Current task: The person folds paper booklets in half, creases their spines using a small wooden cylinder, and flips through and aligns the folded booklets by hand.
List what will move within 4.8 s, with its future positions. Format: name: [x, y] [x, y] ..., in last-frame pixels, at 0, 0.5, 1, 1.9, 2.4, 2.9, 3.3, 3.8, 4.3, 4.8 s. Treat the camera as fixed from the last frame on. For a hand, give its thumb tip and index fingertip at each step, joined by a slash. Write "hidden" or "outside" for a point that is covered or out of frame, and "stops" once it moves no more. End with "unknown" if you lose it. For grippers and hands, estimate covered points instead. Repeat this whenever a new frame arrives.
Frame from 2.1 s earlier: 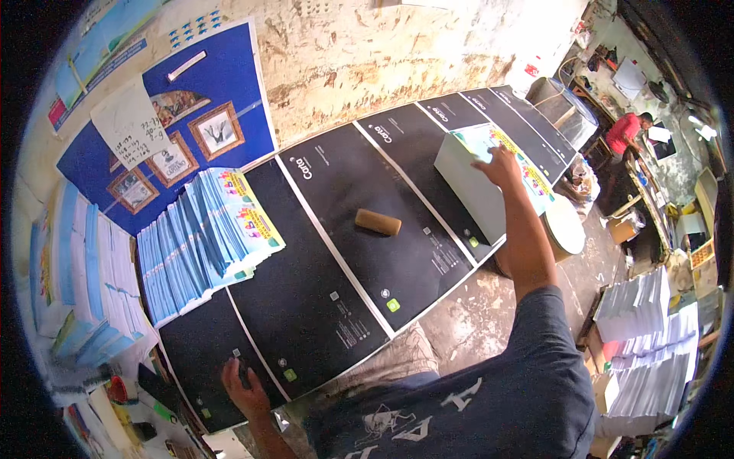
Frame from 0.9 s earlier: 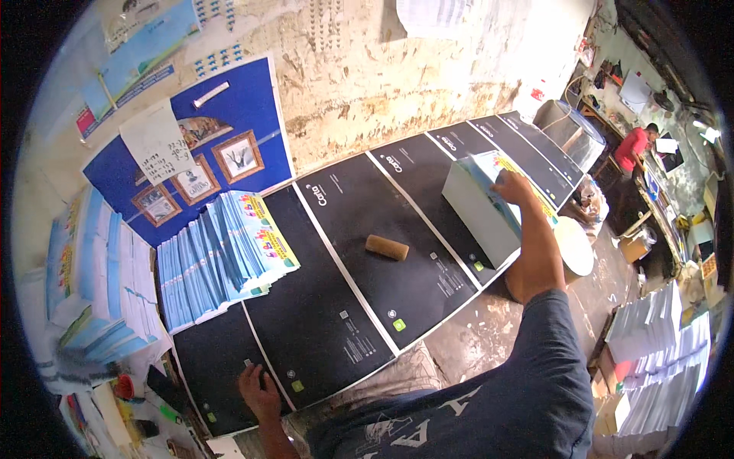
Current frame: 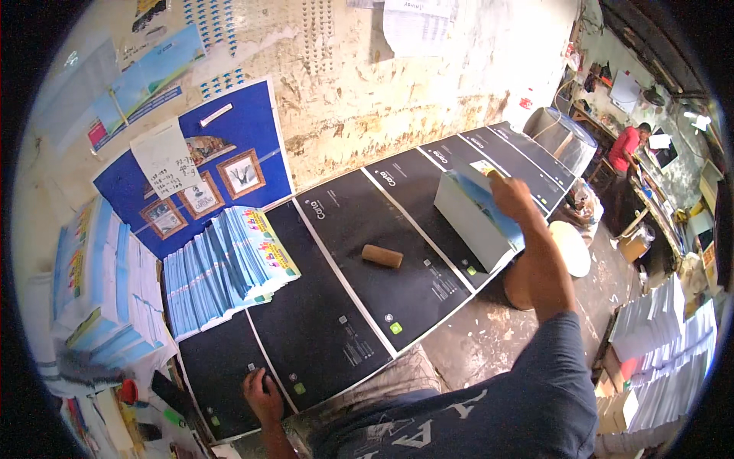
bunch of printed booklet covers: [491, 197] [332, 359] [323, 370] [338, 381] [341, 380] [341, 381] [343, 381] [343, 381] [328, 365] [326, 356]
left hand: [266, 379]/[260, 372] [289, 375]/[282, 363] [282, 402]/[272, 389] [294, 405]/[289, 399] [289, 405]/[282, 406] [299, 423]/[292, 410] [299, 421]/[289, 411] [300, 422]/[289, 414] [291, 405]/[275, 408] [292, 375]/[307, 347]
right hand: [495, 185]/[494, 178] [363, 339]/[345, 323] [370, 346]/[367, 325] [413, 343]/[408, 323] [407, 359]/[395, 353] [410, 357]/[396, 350] [410, 355]/[400, 350] [408, 355]/[400, 350] [378, 352]/[398, 345] [368, 349]/[401, 346]

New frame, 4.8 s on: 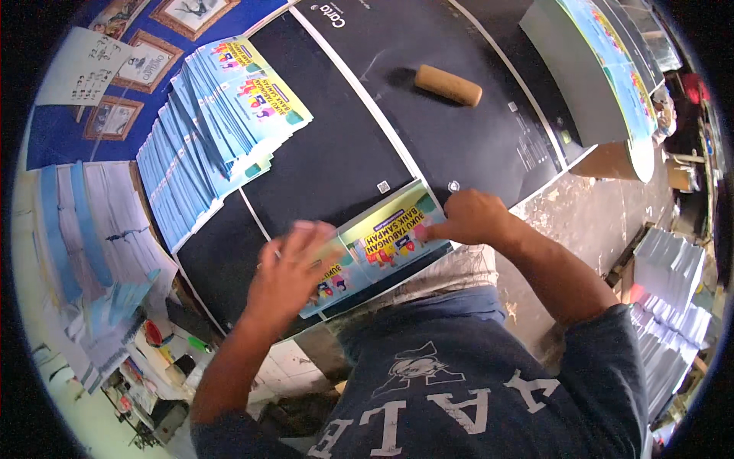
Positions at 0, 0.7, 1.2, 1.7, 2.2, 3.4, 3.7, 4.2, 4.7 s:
bunch of printed booklet covers: [358, 252] [372, 242] [357, 255] [357, 250] stops
small brown wooden cylinder: [448, 85] [448, 85] [448, 85] [448, 85] [448, 85] [470, 118] [450, 169] [392, 282] [365, 297]
left hand: [314, 276]/[330, 237] [342, 274]/[361, 252] [342, 268]/[325, 239] [342, 254]/[326, 231] [347, 265]/[339, 236] [356, 256]/[353, 225] [354, 256]/[352, 224] [360, 260]/[359, 227] [360, 255]/[361, 224]
right hand: [418, 235]/[460, 226] [329, 276]/[338, 217] [353, 262]/[339, 231] [355, 255]/[346, 222] [359, 255]/[356, 210] [461, 84]/[462, 92] [482, 121]/[458, 158] [376, 300]/[390, 290] [357, 307]/[375, 308]

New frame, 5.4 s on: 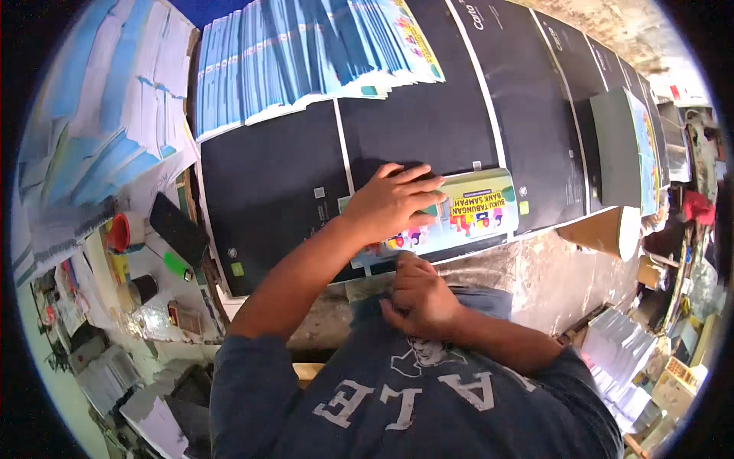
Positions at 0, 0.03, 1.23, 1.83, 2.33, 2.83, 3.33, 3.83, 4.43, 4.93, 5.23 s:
small brown wooden cylinder: [406, 275] [406, 273] [434, 263] [481, 251] [495, 250] [513, 247] [512, 242] [458, 243] [449, 253] [428, 256] [414, 259]
left hand: [429, 222]/[438, 195] [430, 224]/[440, 196] [403, 226]/[425, 196] [396, 210]/[427, 196] [415, 209]/[435, 195] [406, 208]/[434, 192] [400, 203]/[436, 192] [412, 219]/[429, 188] [425, 220]/[431, 176] [425, 211]/[431, 175] [427, 217]/[433, 179]
right hand: [385, 301]/[403, 303] [384, 304]/[402, 305] [411, 296]/[422, 282] [465, 290]/[478, 287] [481, 272]/[491, 272] [497, 266]/[505, 267] [500, 267]/[504, 271] [440, 255]/[457, 261] [439, 266]/[451, 270] [410, 272]/[430, 277] [401, 291]/[416, 294]

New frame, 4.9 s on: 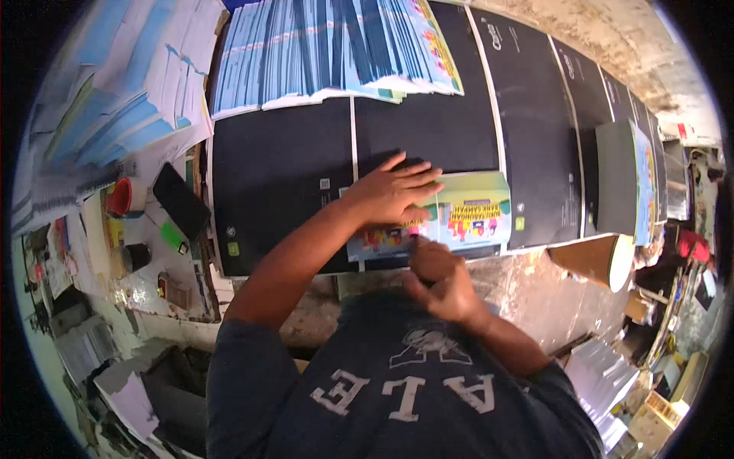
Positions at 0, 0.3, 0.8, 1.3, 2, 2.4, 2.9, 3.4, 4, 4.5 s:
bunch of printed booklet covers: [431, 216] [435, 218] [435, 210] [430, 219] [429, 216] [430, 217] [427, 213] [426, 213] [427, 211] [414, 205]
small brown wooden cylinder: [424, 259] [410, 260] [397, 260] [377, 265] [348, 284] [443, 259] [450, 258] [412, 269] [447, 252] [441, 243]
left hand: [425, 218]/[436, 184] [426, 224]/[437, 188] [429, 218]/[439, 179] [425, 226]/[434, 187] [423, 219]/[432, 182] [423, 223]/[432, 181] [411, 219]/[428, 192] [416, 221]/[432, 196] [415, 218]/[422, 165] [409, 192]/[387, 175]
right hand: [405, 273]/[424, 280] [394, 290]/[409, 295] [377, 291]/[393, 293] [361, 301]/[377, 302] [330, 327]/[344, 322] [422, 274]/[436, 280] [432, 278]/[439, 276] [408, 302]/[410, 290] [448, 257]/[438, 268] [435, 255]/[433, 260]

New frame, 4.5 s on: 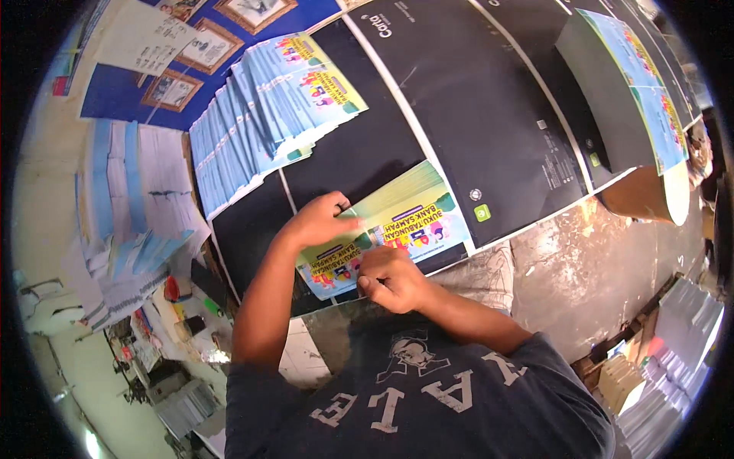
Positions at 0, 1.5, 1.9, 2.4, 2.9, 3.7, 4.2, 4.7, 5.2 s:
small brown wooden cylinder: [374, 271] [386, 282] [345, 308] [330, 309] [325, 311] [329, 299] [389, 271] [464, 258] [391, 286]
left hand: [361, 224]/[346, 213] [331, 253]/[326, 233] [348, 268]/[348, 245] [339, 258]/[347, 248] unknown
right hand: [362, 286]/[375, 288] [377, 270]/[387, 284] [342, 326]/[349, 321] [328, 321]/[340, 321] [326, 333]/[331, 326] [329, 316]/[341, 314] [385, 266]/[389, 273] [484, 251]/[476, 269] [392, 301]/[403, 304]

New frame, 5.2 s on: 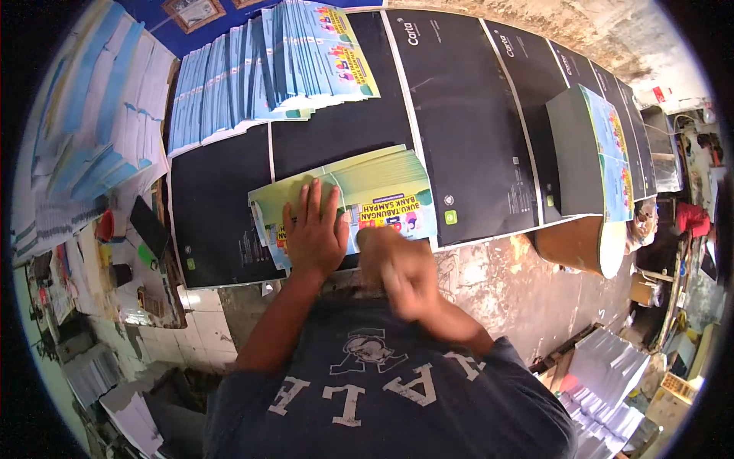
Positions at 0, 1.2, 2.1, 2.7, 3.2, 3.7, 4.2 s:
bunch of printed booklet covers: [343, 208] [345, 204] [356, 197] [331, 208] [344, 207] [342, 202] [339, 199]
small brown wooden cylinder: [375, 255] [308, 270] [285, 262] [385, 235] [326, 255] [318, 263] [494, 178]
left hand: [344, 217]/[333, 189] [415, 218]/[391, 183] [418, 216]/[403, 185] [325, 199]/[335, 176] [301, 210]/[292, 187] [301, 213]/[285, 189] [293, 211]/[280, 184]
right hand: [377, 268]/[380, 277] [298, 279]/[305, 278] [273, 282]/[286, 274] [389, 218]/[387, 234] [321, 263]/[331, 262] [305, 275]/[321, 273] [512, 160]/[496, 174]

